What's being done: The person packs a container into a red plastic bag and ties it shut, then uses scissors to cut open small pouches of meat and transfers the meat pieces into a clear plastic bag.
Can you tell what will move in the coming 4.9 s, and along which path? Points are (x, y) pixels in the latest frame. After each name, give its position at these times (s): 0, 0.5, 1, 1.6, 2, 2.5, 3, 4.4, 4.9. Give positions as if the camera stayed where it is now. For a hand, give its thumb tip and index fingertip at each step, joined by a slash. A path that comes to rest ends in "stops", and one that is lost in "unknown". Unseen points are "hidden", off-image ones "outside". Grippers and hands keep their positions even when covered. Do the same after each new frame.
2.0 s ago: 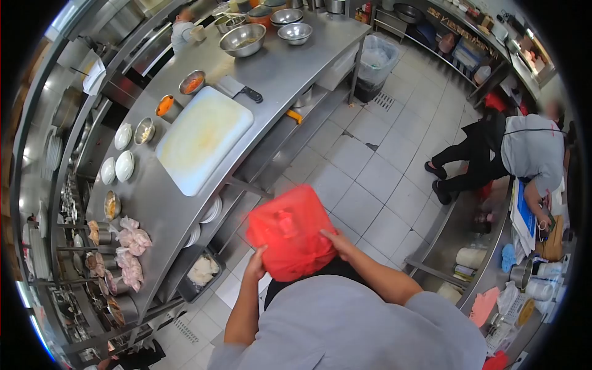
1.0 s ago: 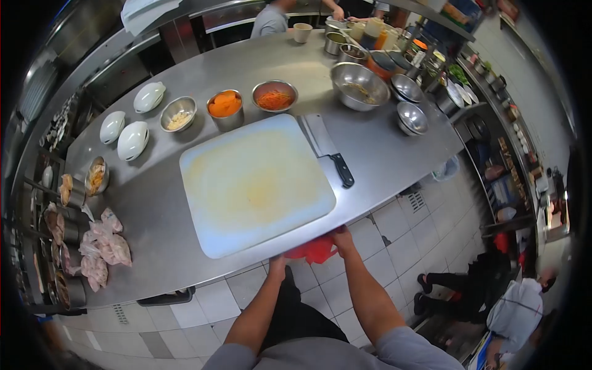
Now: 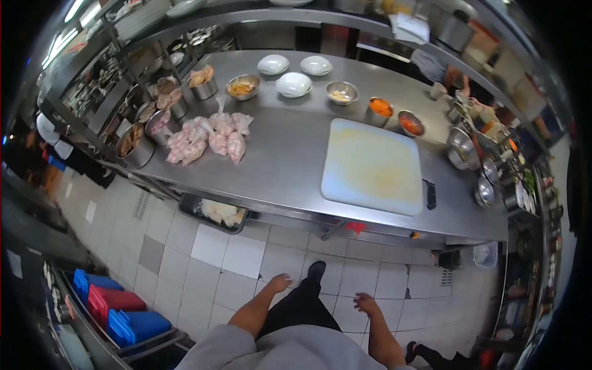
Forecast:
left hand: (293, 279)/(290, 275) (267, 295)/(265, 292) (240, 273)/(240, 269) (203, 281)/(203, 278) (224, 264)/(224, 260) (219, 299)/(220, 296) (140, 293)/(143, 293) (75, 245)/(77, 247) (64, 224)/(65, 225)
right hand: (354, 298)/(355, 292) (349, 352)/(351, 349) (334, 286)/(334, 286) (271, 257)/(274, 252) (311, 291)/(315, 287) (309, 318)/(312, 315) (192, 264)/(196, 263) (94, 192)/(95, 193) (80, 183)/(82, 184)

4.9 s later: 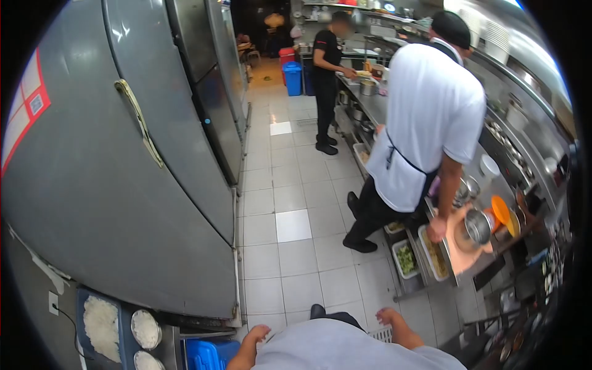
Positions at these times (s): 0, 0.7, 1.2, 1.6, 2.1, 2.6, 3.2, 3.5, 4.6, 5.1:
left hand: (273, 328)/(272, 325) (250, 201)/(249, 204) (259, 153)/(258, 155) (258, 121)/(258, 125) (258, 102)/(257, 105) (267, 86)/(266, 89) (265, 75)/(264, 78) (262, 69)/(262, 71) (235, 49)/(235, 49) (223, 46)/(220, 46)
right hand: (374, 313)/(374, 314) (319, 202)/(320, 204) (316, 158)/(316, 162) (292, 97)/(293, 99) (301, 100)/(302, 101) (298, 94)/(299, 95) (288, 72)/(290, 74) (295, 73)/(295, 74) (255, 55)/(254, 56) (247, 50)/(246, 50)

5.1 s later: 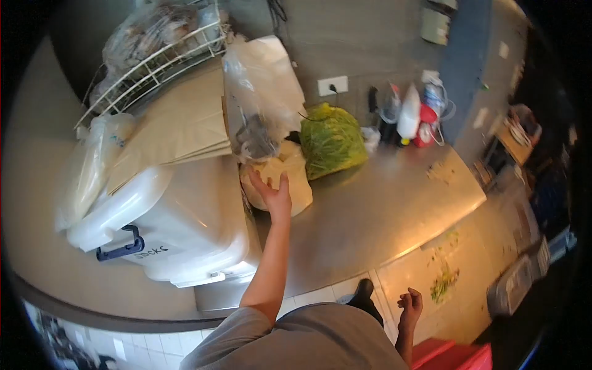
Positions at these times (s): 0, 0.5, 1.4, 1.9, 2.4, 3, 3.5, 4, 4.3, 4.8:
clear plastic bag: hidden hidden hidden (275, 133) (297, 184) (308, 349) outside outside outside outside
large translucent sack of plastic bags: (259, 102) (268, 83) (266, 87) (259, 96) (259, 96) (259, 96) (259, 96) hidden hidden hidden
left hand: (280, 170)/(251, 163) (328, 116)/(298, 99) (257, 127)/(237, 123) (278, 132)/(259, 126) (302, 221)/(283, 219) (303, 352)/(303, 344) outside outside outside outside
right hand: (408, 293)/(409, 289) (372, 169)/(364, 156) (285, 129)/(277, 109) (279, 160)/(278, 144) (326, 232)/(318, 213) (367, 348)/(364, 343) outside outside outside outside

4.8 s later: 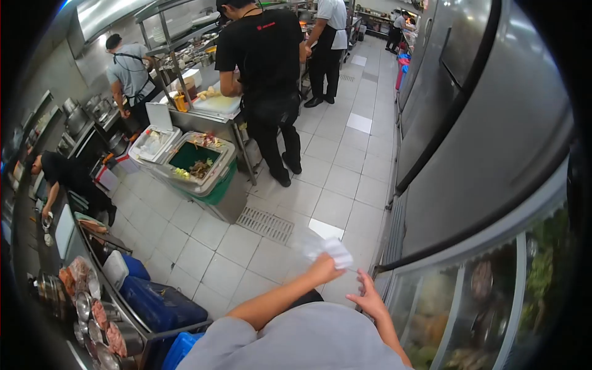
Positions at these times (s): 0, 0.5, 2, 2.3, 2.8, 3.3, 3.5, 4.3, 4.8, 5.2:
clear plastic bag: (328, 252) (365, 206) (403, 130) (398, 85) (385, 60) (391, 60) (389, 54) (387, 38) (383, 33) (377, 29)
left hand: (346, 268)/(347, 259) (368, 192)/(365, 188) (378, 78)/(377, 80) (385, 56)/(384, 59) (381, 49)/(382, 51) (386, 45)/(385, 46) (380, 44)/(380, 45) (384, 30)/(385, 32) (378, 25)/(379, 26) (374, 19)/(373, 17)
right hand: (348, 295)/(359, 272) (373, 216)/(378, 215) (396, 116)/(401, 120) (393, 72)/(397, 74) (387, 52)/(388, 54) (402, 62)/(403, 62) (400, 49)/(400, 49) (388, 33)/(391, 33) (389, 30)/(390, 30) (381, 23)/(381, 23)

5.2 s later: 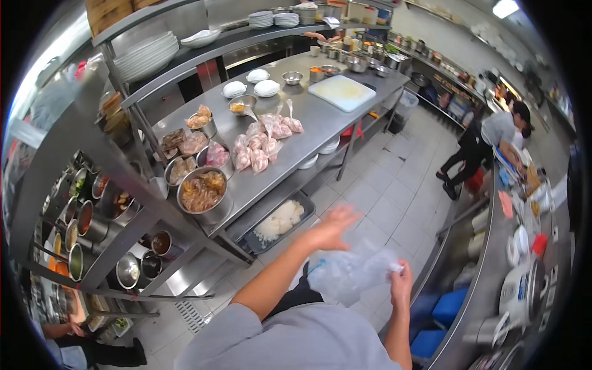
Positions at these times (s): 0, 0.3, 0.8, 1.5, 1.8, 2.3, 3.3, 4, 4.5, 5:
clear plastic bag: (353, 273) (402, 222) (412, 146) (243, 88) (214, 121) (224, 143) (230, 128) stops
left hand: (346, 246)/(359, 211) (404, 213)/(423, 190) (399, 128)/(403, 126) (244, 100)/(238, 99) (226, 125)/(220, 127) (210, 136)/(207, 139) (235, 93)/(229, 93) (405, 87)/(405, 90) (405, 66)/(404, 67) (395, 50)/(390, 53)
right hand: (393, 270)/(396, 260) (419, 198)/(421, 197) (439, 134)/(437, 133) (379, 104)/(376, 104) (370, 101)/(368, 102) (362, 99)/(359, 101) (381, 108)/(379, 111) (424, 113)/(422, 114) (436, 109)/(435, 112) (434, 112)/(433, 114)

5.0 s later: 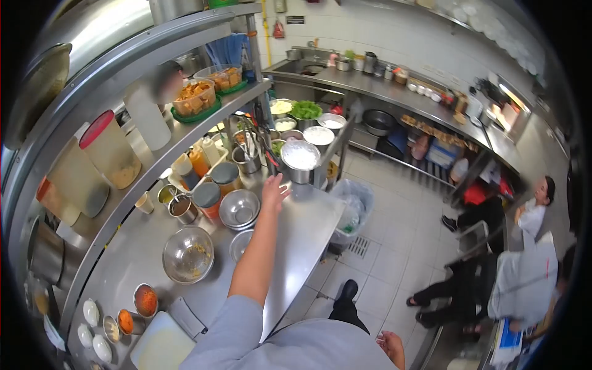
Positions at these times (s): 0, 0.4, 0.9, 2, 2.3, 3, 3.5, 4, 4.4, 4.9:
scissors with black and red handles: (271, 159) (265, 136) (255, 139) outside outside outside outside outside outside outside
left hand: (280, 172)/(275, 174) (276, 142)/(273, 149) (267, 149)/(265, 151) outside outside unknown
right hand: (385, 329)/(384, 329) (408, 251)/(407, 252) (392, 222)/(392, 223) outside outside outside outside outside outside outside

